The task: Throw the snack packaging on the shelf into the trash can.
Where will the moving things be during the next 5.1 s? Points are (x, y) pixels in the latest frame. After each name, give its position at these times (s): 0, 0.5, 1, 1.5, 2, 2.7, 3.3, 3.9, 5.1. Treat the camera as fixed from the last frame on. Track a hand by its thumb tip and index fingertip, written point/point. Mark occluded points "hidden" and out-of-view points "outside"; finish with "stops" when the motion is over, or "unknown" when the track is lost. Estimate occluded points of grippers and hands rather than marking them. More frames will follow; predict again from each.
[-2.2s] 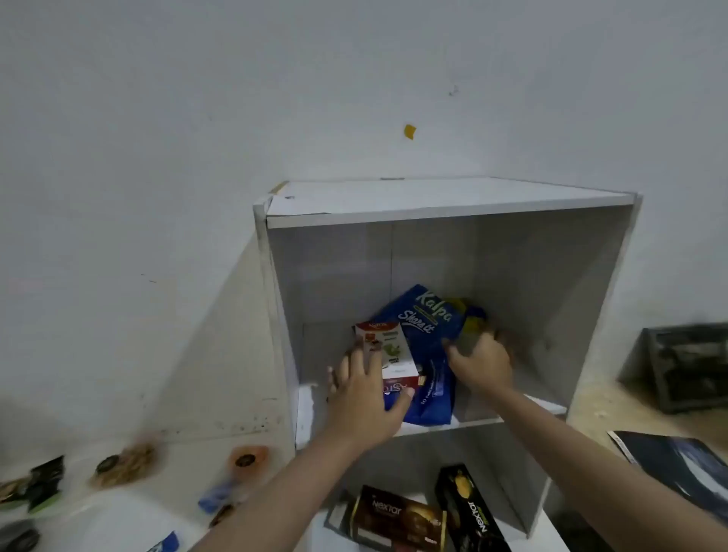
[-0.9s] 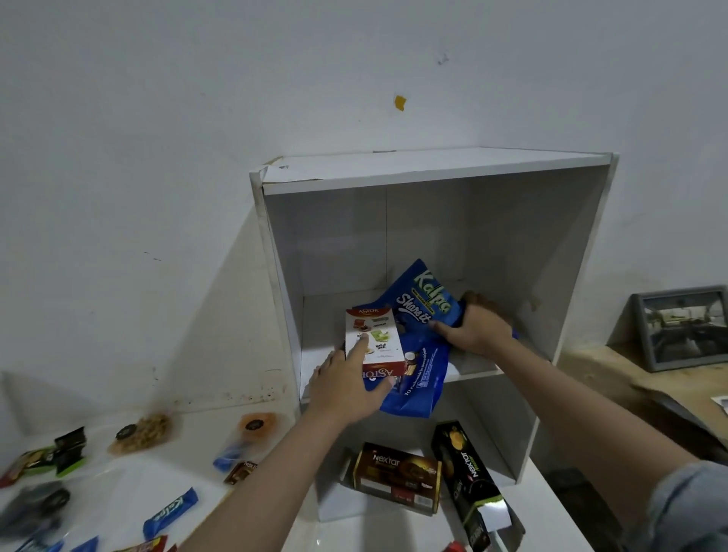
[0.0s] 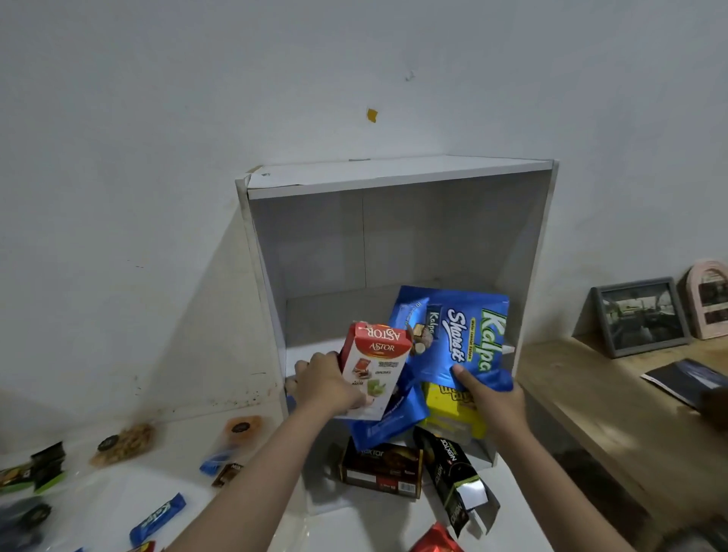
red and white Astor box with blue wrapper: (375, 373) (341, 390) (251, 499) outside hidden hidden outside outside hidden
blue Kalpa bag with yellow box: (455, 341) (477, 383) (406, 469) outside outside outside outside stops
left hand: (371, 396)/(348, 369) (346, 405)/(323, 393) (215, 543)/(188, 534) unknown
right hand: (452, 371)/(470, 368) (479, 414)/(491, 411) (388, 537)/(403, 533) outside unknown

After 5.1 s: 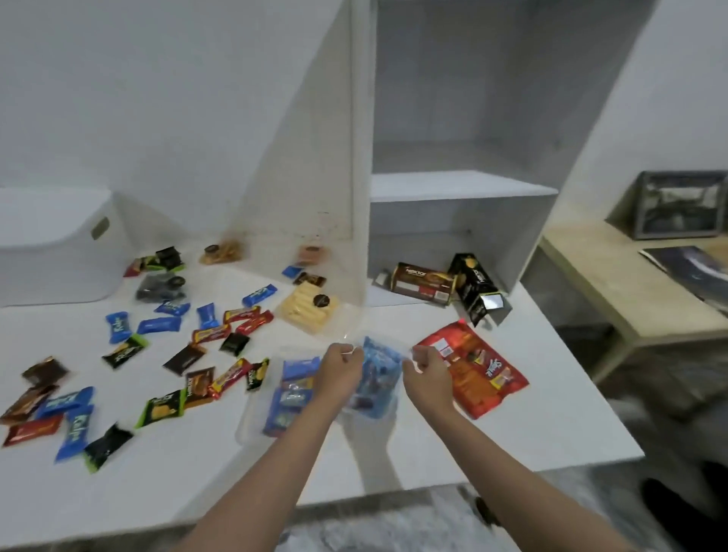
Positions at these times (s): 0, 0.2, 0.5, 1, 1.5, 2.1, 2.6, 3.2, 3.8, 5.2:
brown Nextar box: (422, 283) (422, 283) (422, 283) (423, 283) (418, 288) (404, 324) (402, 296) (295, 352) outside outside
red snack pouch: (472, 366) (472, 366) (462, 371) (453, 376) (464, 318) (473, 328) (470, 324) (390, 352) outside outside
black Nextar box: (478, 289) (478, 289) (478, 289) (478, 289) (478, 289) (488, 273) (493, 269) (402, 284) (130, 517) hidden
left hand: (358, 348)/(356, 355) (403, 329)/(396, 333) (428, 302)/(418, 298) (437, 281)/(427, 265) (437, 290)/(427, 271) (446, 308)/(402, 305) (436, 277)/(408, 273) (330, 334)/(295, 338) outside outside
right hand: (407, 362)/(413, 353) (452, 359)/(457, 348) (465, 358)/(485, 348) (454, 361)/(485, 345) (480, 301)/(495, 292) (483, 304)/(501, 305) (486, 306)/(492, 311) (407, 338)/(419, 329) outside outside

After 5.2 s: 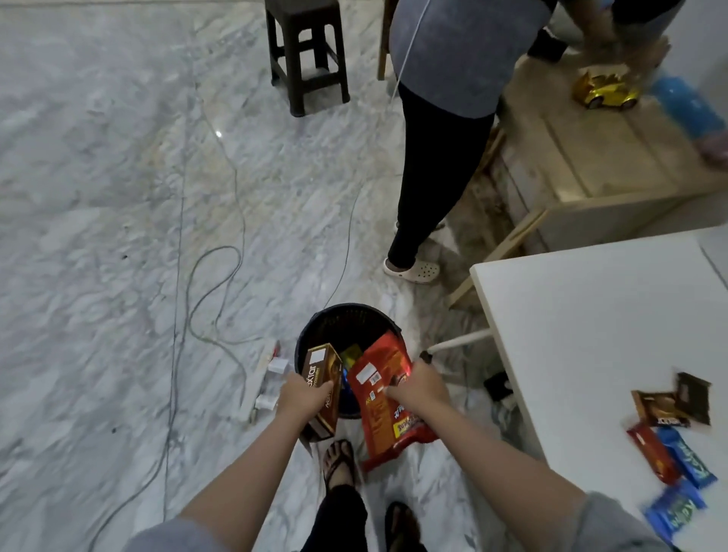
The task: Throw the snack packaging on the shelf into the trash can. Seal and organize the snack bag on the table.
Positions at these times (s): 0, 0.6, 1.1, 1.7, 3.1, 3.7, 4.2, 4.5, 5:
brown Nextar box: (321, 388) (349, 358) (349, 358) hidden hidden hidden hidden hidden hidden
red snack pouch: (389, 398) (356, 376) (356, 376) hidden hidden hidden hidden hidden hidden
left hand: (334, 380)/(308, 381) (337, 366)/(318, 364) (484, 385)/(449, 373) outside outside outside outside outside outside
right hand: (381, 388)/(407, 374) (381, 351)/(396, 340) (498, 394)/(511, 373) outside outside outside outside outside outside

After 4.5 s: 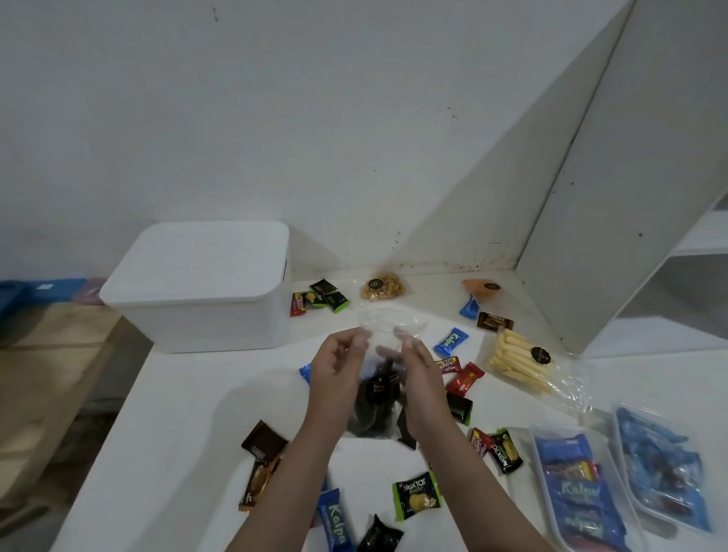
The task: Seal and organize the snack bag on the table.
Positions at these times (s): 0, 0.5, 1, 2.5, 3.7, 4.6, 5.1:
clear bag of dark snacks: (378, 393) (377, 408) (366, 399) (365, 422) (364, 418) (376, 419) (374, 410)
left hand: (363, 336)/(368, 333) (346, 346)/(350, 344) (350, 354)/(355, 359) (360, 360)/(364, 361) (356, 362)/(341, 343) (368, 369)/(369, 374) (333, 360)/(326, 349)
right hand: (403, 339)/(388, 329) (404, 348)/(391, 344) (367, 360)/(372, 333) (370, 361)/(373, 362) (390, 360)/(393, 362) (385, 356)/(386, 361) (402, 349)/(395, 348)

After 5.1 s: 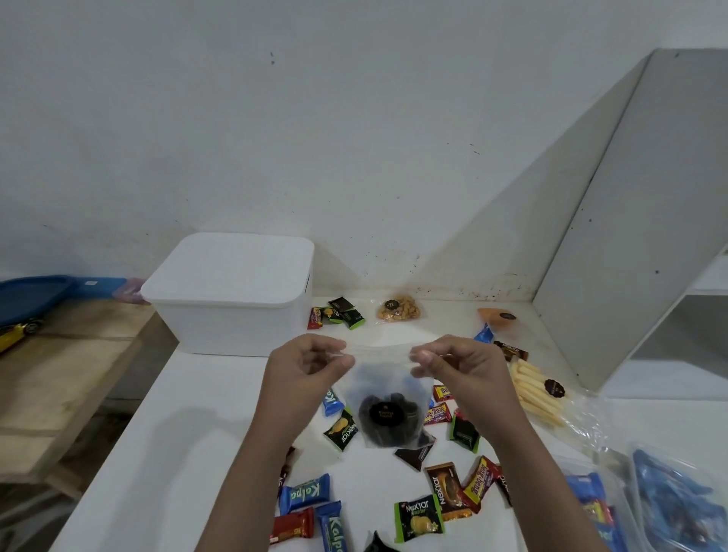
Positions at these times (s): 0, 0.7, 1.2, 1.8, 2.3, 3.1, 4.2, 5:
clear bag of dark snacks: (388, 409) (367, 428) (378, 429) (373, 420) (368, 406) (344, 393) (331, 403) (331, 403)
clear bag of golden snacks: (398, 308) (398, 308) (398, 308) (398, 308) (398, 308) (398, 308) (395, 310) (425, 330)
left hand: (352, 361)/(347, 350) (347, 358)/(337, 360) (375, 375)/(375, 392) (360, 385)/(366, 391) (374, 397)/(345, 361) (369, 389)/(332, 357) (392, 294)/(393, 290) (406, 284)/(410, 283)
right hand: (418, 354)/(412, 353) (390, 378)/(389, 394) (383, 399)/(386, 412) (382, 397)/(377, 407) (387, 375)/(386, 380) (371, 360)/(376, 351) (407, 306)/(418, 297) (443, 280)/(445, 279)

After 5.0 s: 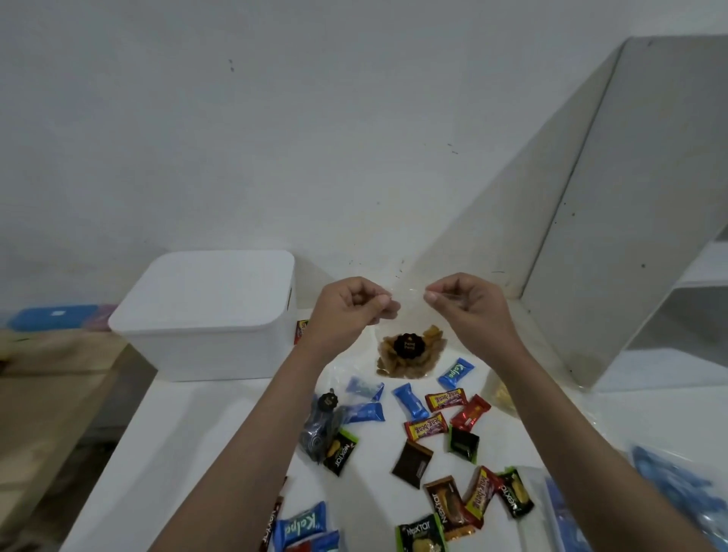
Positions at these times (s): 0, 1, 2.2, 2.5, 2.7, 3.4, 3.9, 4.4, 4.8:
clear bag of golden snacks: (409, 345) (388, 370) (380, 384) (373, 373) (380, 377) (369, 388) (366, 379) (371, 365) (352, 377)
left hand: (385, 298)/(389, 299) (380, 308)/(382, 315) (373, 318)/(371, 323) (357, 310)/(358, 317) (356, 313)/(355, 320) (367, 324)/(368, 329) (360, 317)/(361, 327) (348, 316)/(350, 318) (337, 311)/(340, 322)
right hand: (424, 293)/(426, 292) (394, 311)/(400, 314) (383, 318)/(388, 326) (385, 309)/(387, 315) (385, 314)/(392, 323) (372, 322)/(376, 329) (382, 313)/(387, 316) (398, 313)/(400, 315) (379, 332)/(379, 335)

